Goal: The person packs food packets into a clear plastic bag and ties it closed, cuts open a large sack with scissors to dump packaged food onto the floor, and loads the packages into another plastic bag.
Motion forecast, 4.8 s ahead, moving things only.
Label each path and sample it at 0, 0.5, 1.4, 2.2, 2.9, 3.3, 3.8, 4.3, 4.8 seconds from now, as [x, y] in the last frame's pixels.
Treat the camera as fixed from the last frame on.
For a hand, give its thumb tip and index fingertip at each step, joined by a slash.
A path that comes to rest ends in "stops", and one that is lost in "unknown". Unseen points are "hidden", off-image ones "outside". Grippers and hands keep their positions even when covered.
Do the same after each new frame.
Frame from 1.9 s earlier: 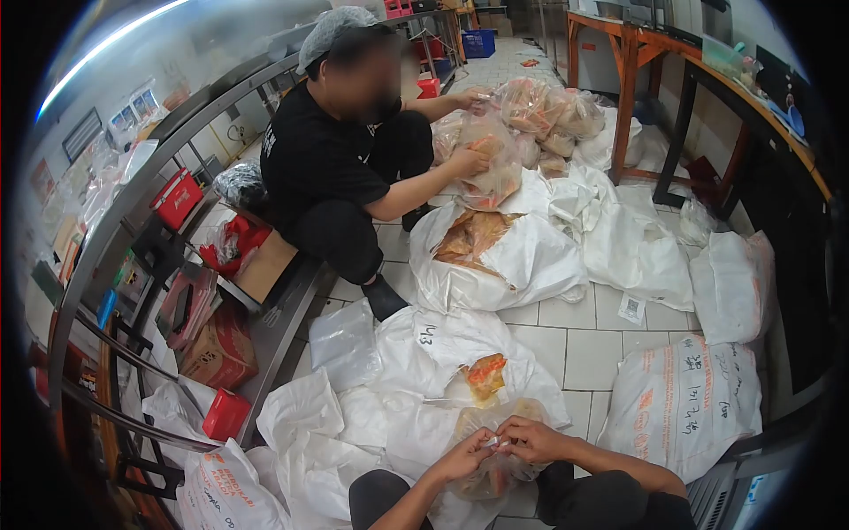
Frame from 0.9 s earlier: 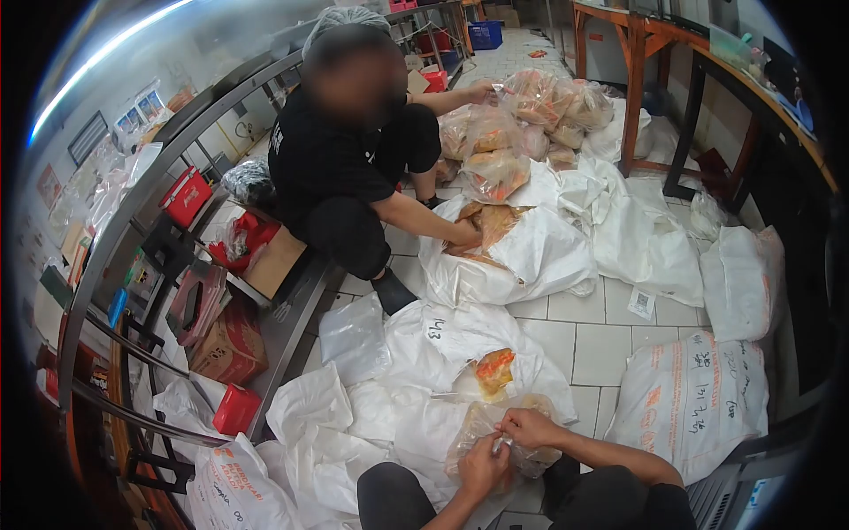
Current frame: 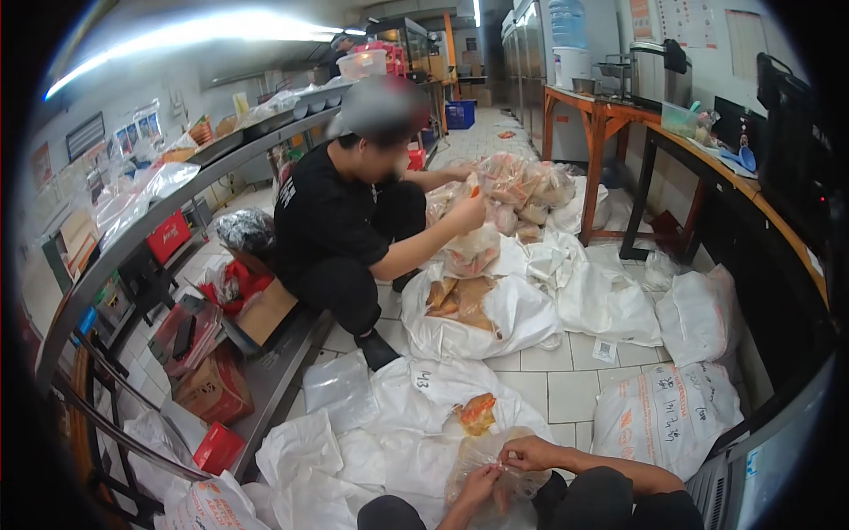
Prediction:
knotted clear bag of food packets: [496, 477] [483, 459] [490, 447] [500, 465] [502, 480] [557, 429] [596, 209] [558, 252] [558, 252]
left hand: [500, 468]/[504, 469] [499, 467]/[502, 466] [512, 456]/[488, 447] [529, 446]/[515, 426] [477, 454]/[443, 441] [450, 439]/[423, 433] [438, 445]/[415, 439] [288, 432]/[269, 424] [374, 410]/[355, 395]
right hand: [508, 464]/[504, 459] [504, 472]/[507, 466] [504, 474]/[495, 470] [507, 466]/[500, 463] [501, 452]/[515, 453] [546, 369]/[560, 369] [587, 96]/[586, 103] [500, 427]/[492, 419] [578, 441]/[581, 436]

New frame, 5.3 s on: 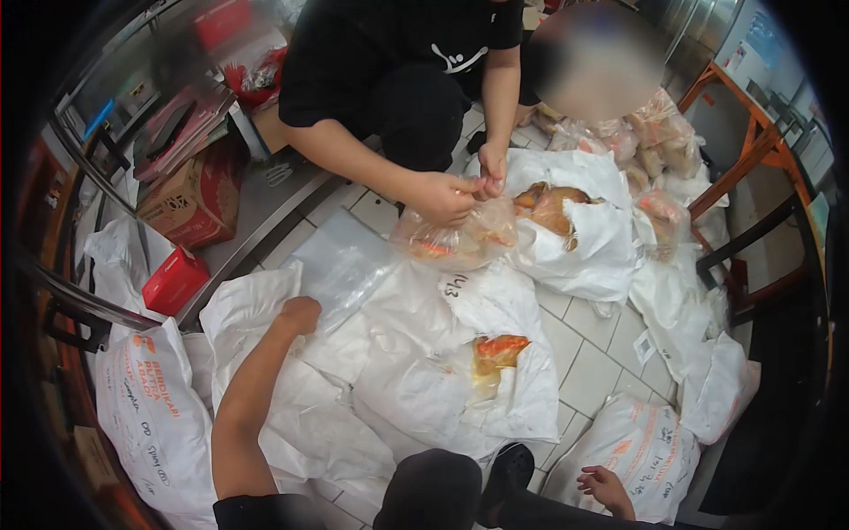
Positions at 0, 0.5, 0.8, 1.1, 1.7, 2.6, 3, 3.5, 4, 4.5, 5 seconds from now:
clear plastic bag: [338, 269] [351, 271] [337, 270] [335, 267] [337, 268] [348, 271] [349, 273] [336, 279] [532, 370] [612, 365] [588, 351]
left hand: [306, 320]/[311, 319] [347, 293]/[338, 283] [342, 286]/[339, 286] [340, 288]/[335, 287] [329, 265]/[327, 261] [348, 283]/[349, 278] [336, 267]/[336, 266] [228, 256]/[244, 260] [308, 325]/[313, 325] [538, 418]/[538, 406] [484, 404]/[488, 387]
right hand: [583, 480]/[582, 474] [579, 487]/[578, 485] [568, 502]/[563, 503] [567, 502]/[562, 501] [575, 508]/[569, 505] [587, 502]/[584, 499] [585, 509]/[584, 506] [677, 423]/[677, 414] [614, 411]/[602, 352] [640, 469]/[655, 436] [695, 338]/[740, 307]

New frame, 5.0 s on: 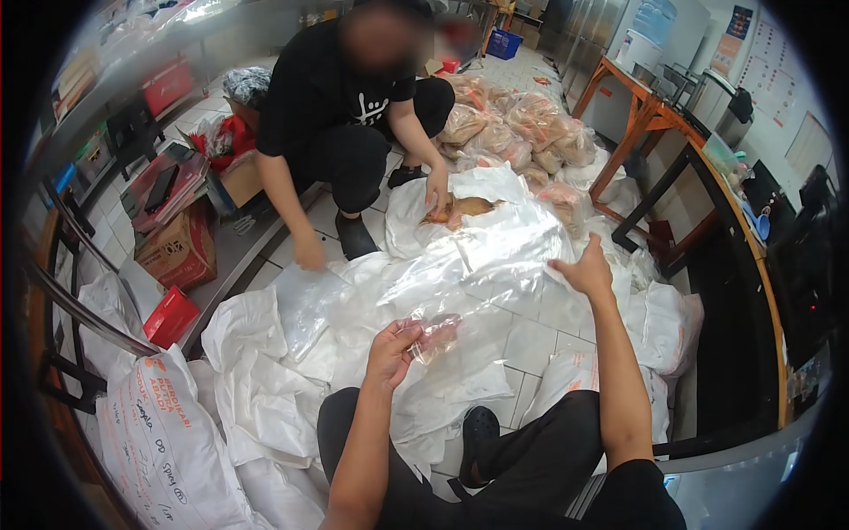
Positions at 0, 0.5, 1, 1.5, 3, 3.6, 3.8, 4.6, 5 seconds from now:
clear plastic bag: [478, 285] [456, 362] [442, 378] [446, 363] [445, 380] [450, 378] [449, 379] [443, 381] [430, 376]
left hand: [416, 329]/[417, 320] [456, 348]/[450, 345] [443, 350]/[438, 348] [452, 347]/[433, 343] [446, 349]/[425, 349] [444, 349]/[435, 349] [446, 353]/[447, 353] [441, 343]/[439, 349] [429, 343]/[427, 352]
right hand: [556, 258]/[592, 230] [449, 371]/[464, 352] [459, 365]/[456, 340] [460, 366]/[460, 345] [448, 370]/[459, 357] [451, 366]/[453, 351] [454, 363]/[459, 347] [441, 362]/[448, 350] [429, 361]/[438, 354]

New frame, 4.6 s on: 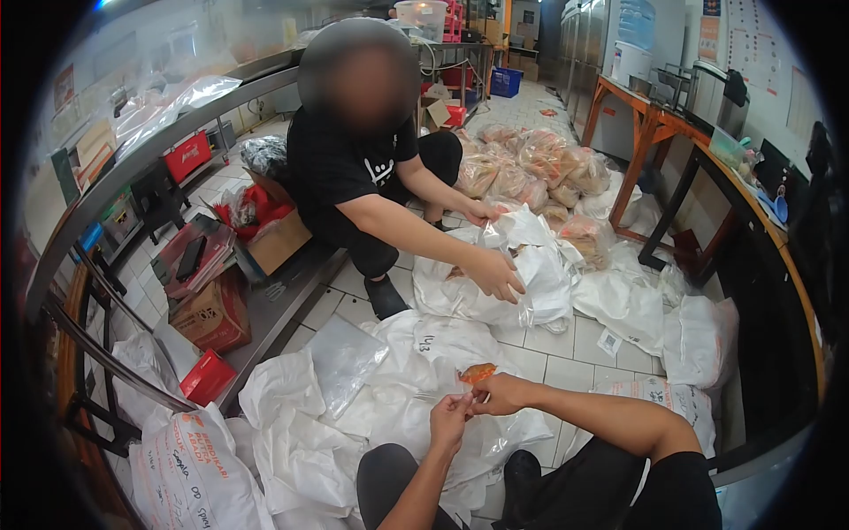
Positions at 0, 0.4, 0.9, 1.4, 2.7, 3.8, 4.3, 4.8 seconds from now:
clear plastic bag: [475, 431] [462, 426] [463, 409] [452, 372] [389, 405] [396, 410] [398, 422] [381, 438]
left hand: [471, 394]/[469, 400] [458, 396]/[457, 404] [445, 406]/[441, 413] [400, 383]/[389, 379] [326, 414]/[318, 421] [345, 377]/[329, 391] [338, 410]/[331, 405] [298, 423]/[287, 411]
right hand: [471, 413]/[478, 400] [460, 412]/[469, 405] [485, 372]/[490, 371] [522, 336]/[519, 323] [469, 355]/[469, 350] [431, 339]/[416, 322] [458, 373]/[455, 356] [458, 395]/[449, 383]

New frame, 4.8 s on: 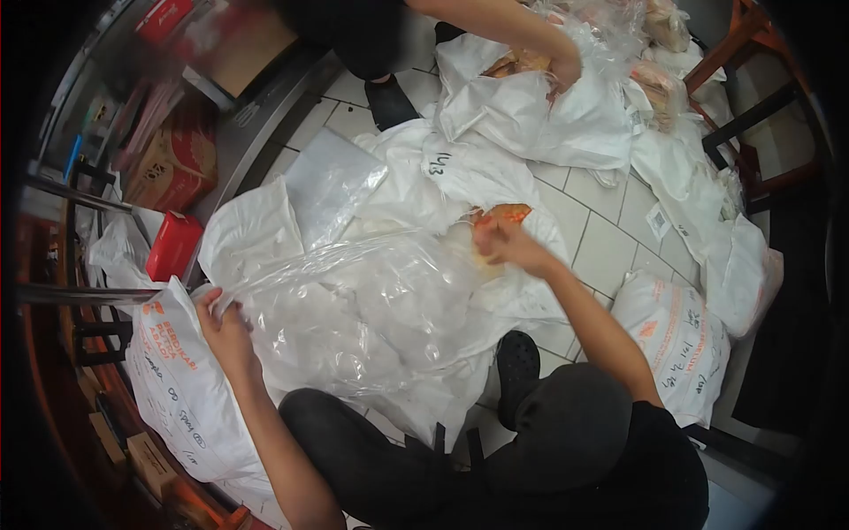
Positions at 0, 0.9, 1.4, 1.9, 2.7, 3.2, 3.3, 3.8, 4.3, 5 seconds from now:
clear plastic bag: [356, 315] [345, 295] [360, 295] [368, 290] [449, 253] [391, 284] [387, 289] [388, 289] [377, 296] [375, 308]
food packet with orange label: hidden [433, 283] [452, 284] [501, 256] [426, 278] [386, 284] [383, 285] [391, 286] [381, 293] [373, 312]
yellow food packet: hidden hidden hidden [469, 288] [469, 288] [469, 288] [469, 288] [460, 286] [486, 309] [674, 495]
left hand: [239, 304]/[225, 289] [273, 277]/[266, 283] [288, 274]/[266, 255] [286, 261]/[287, 256] [352, 202]/[368, 204] [350, 282]/[311, 242] [350, 292]/[309, 231] [368, 285]/[313, 238] [323, 305]/[315, 283] [340, 288]/[325, 282]
right hand: [473, 256]/[463, 230] [415, 302]/[420, 299] [463, 311]/[470, 299] [504, 263]/[507, 252] [455, 322]/[457, 279] [470, 250]/[466, 248] [469, 248]/[470, 237] [440, 288]/[464, 268] [460, 316]/[460, 293] [650, 250]/[637, 197]

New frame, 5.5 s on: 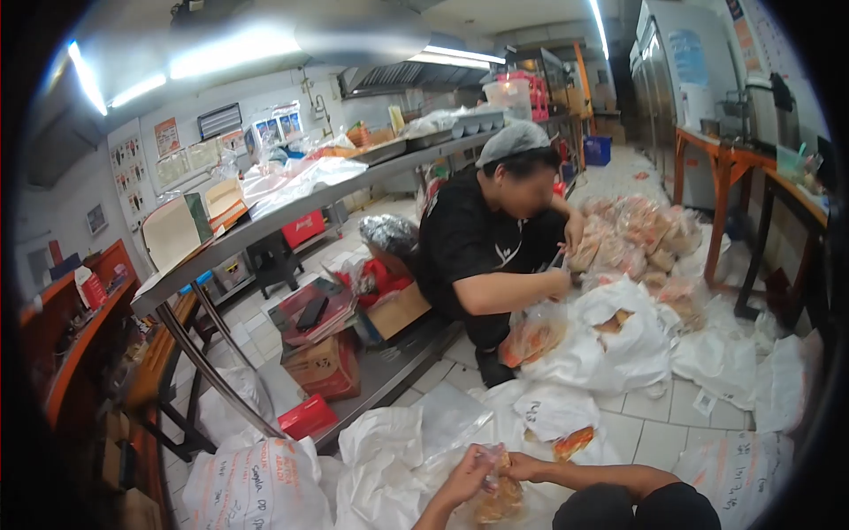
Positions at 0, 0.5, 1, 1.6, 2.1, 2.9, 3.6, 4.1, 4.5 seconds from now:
clear plastic bag: [496, 497] [500, 459] [487, 457] [496, 449] [480, 450] [504, 441] [488, 440] [479, 443] [474, 449]
food packet with orange label: [490, 480] [500, 470] [509, 460] [513, 452] [491, 452] [512, 440] [507, 444] [498, 444] hidden
yellow food packet: [497, 497] [496, 477] [497, 459] [502, 451] [478, 437] [508, 426] [500, 438] [490, 433] hidden
yellow food packet with orange label: [572, 444] [572, 444] [572, 444] [569, 447] [584, 424] [471, 479] [480, 438] [472, 442] hidden
flat yellow food packet: hidden hidden [534, 421] [534, 421] [534, 421] [534, 421] [538, 422] [560, 433] [466, 468]
left hand: [487, 454]/[484, 453] [488, 472]/[484, 469] [415, 432]/[425, 428] [434, 436]/[441, 432] [436, 437]/[440, 435] [469, 444]/[475, 444] [435, 439]/[447, 437] [431, 432]/[447, 429] [425, 431]/[443, 430]
right hand: [488, 476]/[484, 471] [480, 469]/[472, 465] [564, 467]/[560, 475] [576, 451]/[570, 440] [614, 407]/[616, 405] [479, 480]/[478, 478] [553, 419]/[554, 415] [582, 440]/[597, 438] [472, 511]/[480, 509]

